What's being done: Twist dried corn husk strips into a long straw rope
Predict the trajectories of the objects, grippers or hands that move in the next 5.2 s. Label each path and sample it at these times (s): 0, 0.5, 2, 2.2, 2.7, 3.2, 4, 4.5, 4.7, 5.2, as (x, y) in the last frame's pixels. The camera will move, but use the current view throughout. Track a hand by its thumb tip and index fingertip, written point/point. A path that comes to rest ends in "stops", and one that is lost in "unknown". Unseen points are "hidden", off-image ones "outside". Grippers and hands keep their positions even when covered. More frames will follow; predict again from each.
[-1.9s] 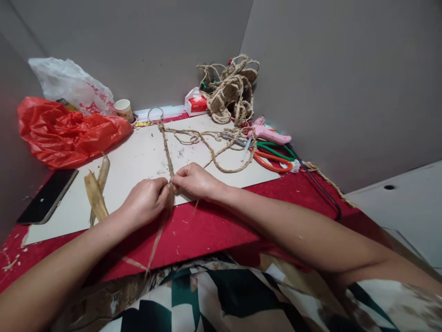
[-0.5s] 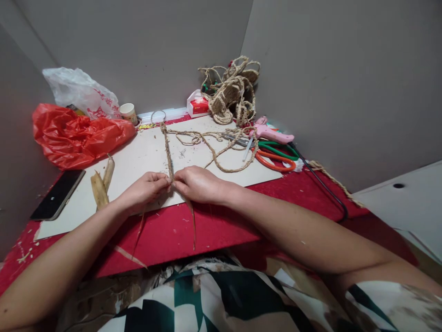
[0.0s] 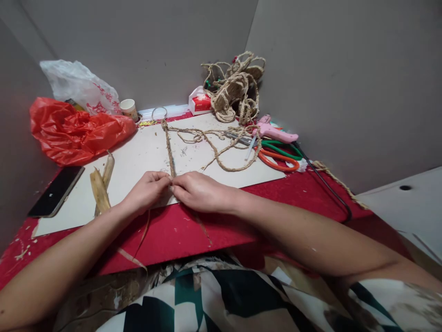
thin pale husk sliver: (132, 259) (132, 259) (132, 259) (117, 263) (117, 276) (60, 193) (53, 199) stops
left hand: (177, 178)/(167, 190) (176, 175)/(171, 183) (111, 227)/(99, 243) (110, 238)/(103, 247) (108, 246)/(101, 250) (61, 199)/(50, 179) (177, 181)/(170, 193) (176, 181)/(172, 194) (177, 182)/(167, 195) (177, 183)/(175, 191)
right hand: (175, 187)/(176, 196) (172, 170)/(183, 183) (170, 180)/(172, 185) (170, 181)/(172, 187) (169, 180)/(171, 188) (167, 180)/(170, 186) (175, 187)/(174, 195) (176, 185)/(180, 196) (175, 197)/(176, 204) (166, 176)/(178, 188)

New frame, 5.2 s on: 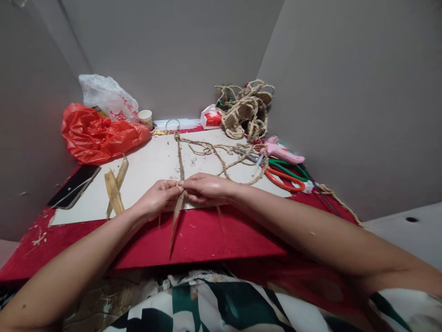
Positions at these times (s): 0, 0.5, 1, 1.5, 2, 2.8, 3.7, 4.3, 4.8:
wide dried corn husk: (114, 194) (114, 194) (119, 204) (106, 198) (160, 210) (164, 227) (109, 203) (79, 189) (79, 189)
narrow tan corn husk strip: hidden hidden hidden hidden hidden hidden (153, 223) (166, 226) (150, 219)
left hand: (189, 189)/(186, 196) (179, 189)/(183, 196) (123, 173)/(121, 180) (113, 176)/(111, 173) (178, 181)/(176, 180) (188, 190)/(184, 188) unknown
right hand: (179, 181)/(188, 194) (179, 185)/(193, 192) (181, 184)/(193, 192) (181, 185)/(191, 195) (180, 183)/(186, 195) (182, 188)/(191, 191) (182, 190)/(183, 198) (181, 184)/(187, 194) (181, 182)/(182, 196)

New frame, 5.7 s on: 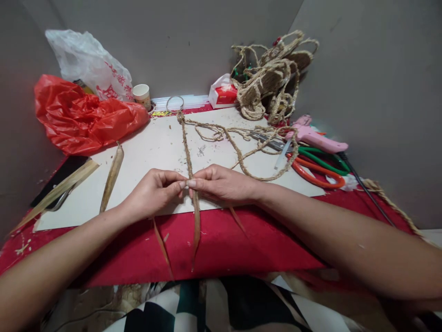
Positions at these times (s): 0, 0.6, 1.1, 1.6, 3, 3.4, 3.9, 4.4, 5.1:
twisted corn husk rope: (189, 160) (189, 158) (193, 159) (197, 163) (187, 165) (193, 168) (188, 170) (188, 167) (190, 171)
left hand: (190, 185)/(190, 193) (188, 184)/(188, 194) (187, 188)/(188, 200) (196, 201)/(199, 203) (197, 192)/(187, 204) (202, 195)/(188, 210) (198, 196)/(193, 203) (196, 199)/(193, 208) (199, 221)/(192, 225)
right hand: (186, 183)/(192, 200) (183, 192)/(198, 200) (188, 191)/(198, 197) (189, 196)/(206, 201) (202, 193)/(204, 204) (199, 204)/(197, 217) (204, 188)/(210, 202) (188, 193)/(205, 203) (193, 198)/(197, 206)

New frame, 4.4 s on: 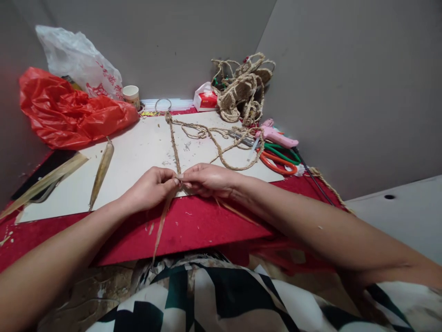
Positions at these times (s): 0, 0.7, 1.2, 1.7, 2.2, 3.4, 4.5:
left hand: (183, 182)/(181, 191) (185, 200)/(180, 207) (183, 183)/(180, 190) (186, 182)/(176, 192) (189, 181)/(183, 197) (179, 187)/(174, 196) (75, 157)/(68, 155)
right hand: (176, 178)/(190, 185) (181, 183)/(184, 189) (181, 183)/(184, 189) (191, 184)/(196, 195) (181, 199)/(183, 211) (179, 180)/(184, 191) (175, 182)/(180, 191)

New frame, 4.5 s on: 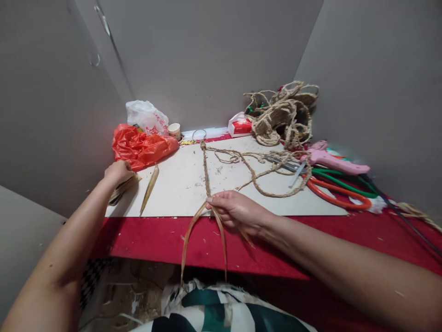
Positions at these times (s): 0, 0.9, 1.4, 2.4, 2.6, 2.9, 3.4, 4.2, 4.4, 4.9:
wide dried corn husk: (122, 187) (192, 227) (191, 231) (199, 226) (163, 181) (109, 116) (144, 197) stops
long tan corn husk strip: hidden hidden hidden hidden (199, 230) (211, 243) (210, 238) (218, 238) stops
left hand: (137, 176)/(133, 174) (202, 202)/(198, 196) (201, 205)/(197, 201) (194, 199)/(191, 198) unknown
right hand: (205, 201)/(209, 209) (205, 199)/(220, 207) (201, 201)/(213, 208) (205, 206)/(215, 211) (206, 208)/(215, 212) (205, 209)/(212, 214) (203, 202)/(214, 208) (206, 206)/(209, 210) (207, 207)/(215, 210) (207, 201)/(211, 204)

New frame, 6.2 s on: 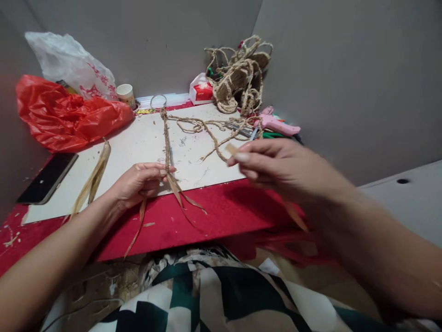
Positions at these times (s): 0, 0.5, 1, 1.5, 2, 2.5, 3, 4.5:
twisted corn husk rope: (168, 149) (167, 149) (169, 149) (168, 150) (166, 150) (163, 151) (167, 150) (176, 152)
long tan corn husk strip: (287, 203) (216, 217) (219, 219) (222, 221) (214, 243) hidden hidden hidden
left hand: (168, 174)/(175, 171) (167, 174)/(175, 168) (170, 177)/(174, 175) (175, 176)/(175, 174) (176, 176)/(172, 171) (169, 176)/(170, 171) (175, 184)/(175, 178) (185, 184)/(179, 192)
right hand: (232, 159)/(231, 165) (172, 182)/(172, 185) (177, 177)/(175, 179) (176, 179)/(178, 194) (167, 185)/(165, 198) (163, 166)/(170, 180) (167, 180)/(174, 188) (180, 186)/(183, 192)

